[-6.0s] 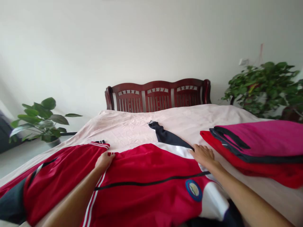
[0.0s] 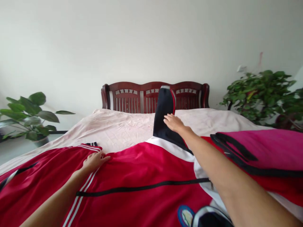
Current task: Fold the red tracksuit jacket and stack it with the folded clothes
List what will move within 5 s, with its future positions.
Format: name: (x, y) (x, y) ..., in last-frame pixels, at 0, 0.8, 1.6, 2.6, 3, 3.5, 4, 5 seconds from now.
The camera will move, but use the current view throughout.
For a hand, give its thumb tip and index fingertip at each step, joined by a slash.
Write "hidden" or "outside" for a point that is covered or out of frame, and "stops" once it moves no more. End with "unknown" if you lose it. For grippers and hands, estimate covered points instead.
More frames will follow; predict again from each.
red tracksuit jacket with navy sleeves: (149, 184) (145, 192) (146, 216) outside (146, 226) outside (144, 224) (148, 214)
left hand: (109, 155)/(104, 157) (116, 187)/(117, 172) outside outside outside outside outside (100, 205)/(101, 186)
right hand: (164, 120)/(164, 118) (183, 188)/(177, 174) outside outside outside outside unknown

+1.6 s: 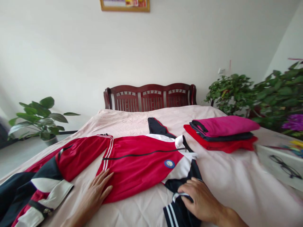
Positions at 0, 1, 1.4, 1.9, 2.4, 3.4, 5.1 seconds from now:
red tracksuit jacket with navy sleeves: (147, 161) (148, 164) (147, 163) (146, 165) (146, 166) (148, 167) (147, 161)
left hand: (110, 186)/(113, 173) (92, 188)/(97, 187) (92, 190)/(94, 182) (92, 183)/(91, 182) (109, 175)/(112, 169) (119, 164)/(118, 156) (90, 184)/(93, 182)
right hand: (185, 196)/(179, 194) (198, 206)/(191, 208) (186, 205)/(171, 198) (178, 202)/(171, 206) unknown

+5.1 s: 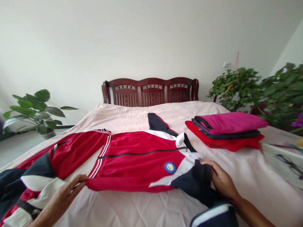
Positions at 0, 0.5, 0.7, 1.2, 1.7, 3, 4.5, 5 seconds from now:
left hand: (85, 183)/(89, 180) (105, 154)/(105, 157) (105, 154)/(105, 154) (115, 166)/(119, 158) outside (107, 163)/(107, 159) (102, 162)/(104, 156) (100, 160)/(102, 155)
right hand: (208, 167)/(201, 164) (190, 151)/(188, 152) (190, 152)/(188, 152) (193, 151)/(191, 150) (193, 152)/(191, 151) (184, 151)/(178, 149) (155, 156)/(153, 146) (180, 156)/(181, 155)

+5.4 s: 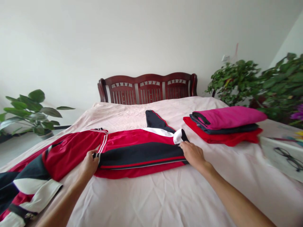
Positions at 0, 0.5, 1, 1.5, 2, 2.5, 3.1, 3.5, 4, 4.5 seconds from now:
red tracksuit jacket with navy sleeves: (143, 151) (142, 152) (145, 153) (145, 151) (145, 152) (146, 170) (143, 169) (145, 170) (143, 168) (147, 167)
right hand: (182, 147)/(180, 149) (182, 149)/(181, 149) (169, 164)/(165, 153) (180, 166)/(173, 167) (187, 163)/(180, 164) (208, 191)/(196, 191) (141, 176)/(141, 161) (160, 163)/(159, 156) (157, 144)/(157, 137) (168, 137)/(170, 132)

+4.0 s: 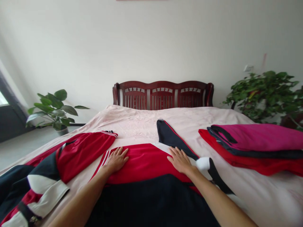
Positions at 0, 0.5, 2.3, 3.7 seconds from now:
red tracksuit jacket with navy sleeves: (151, 183) (155, 182) (161, 193) (163, 191)
left hand: (128, 156)/(128, 149) (123, 154)/(125, 148) (135, 173)/(139, 164) (139, 138)/(142, 137)
right hand: (168, 157)/(169, 148) (180, 150)/(183, 144) (189, 153)/(190, 153) (188, 163)/(185, 161)

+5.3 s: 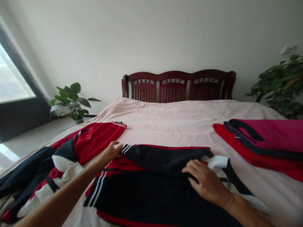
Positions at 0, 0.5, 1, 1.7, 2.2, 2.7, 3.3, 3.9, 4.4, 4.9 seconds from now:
red tracksuit jacket with navy sleeves: (159, 180) (159, 182) (162, 183) (156, 180) (165, 184) (164, 187) (167, 187) (165, 185) (159, 186) (159, 184)
right hand: (193, 177)/(184, 174) (188, 181)/(186, 181) (195, 156)/(196, 149) (201, 143)/(202, 148) (184, 149)/(184, 141) (182, 167)/(182, 156) (181, 182)/(183, 167) (181, 181)/(183, 167) (180, 186)/(178, 168) (190, 183)/(192, 168)

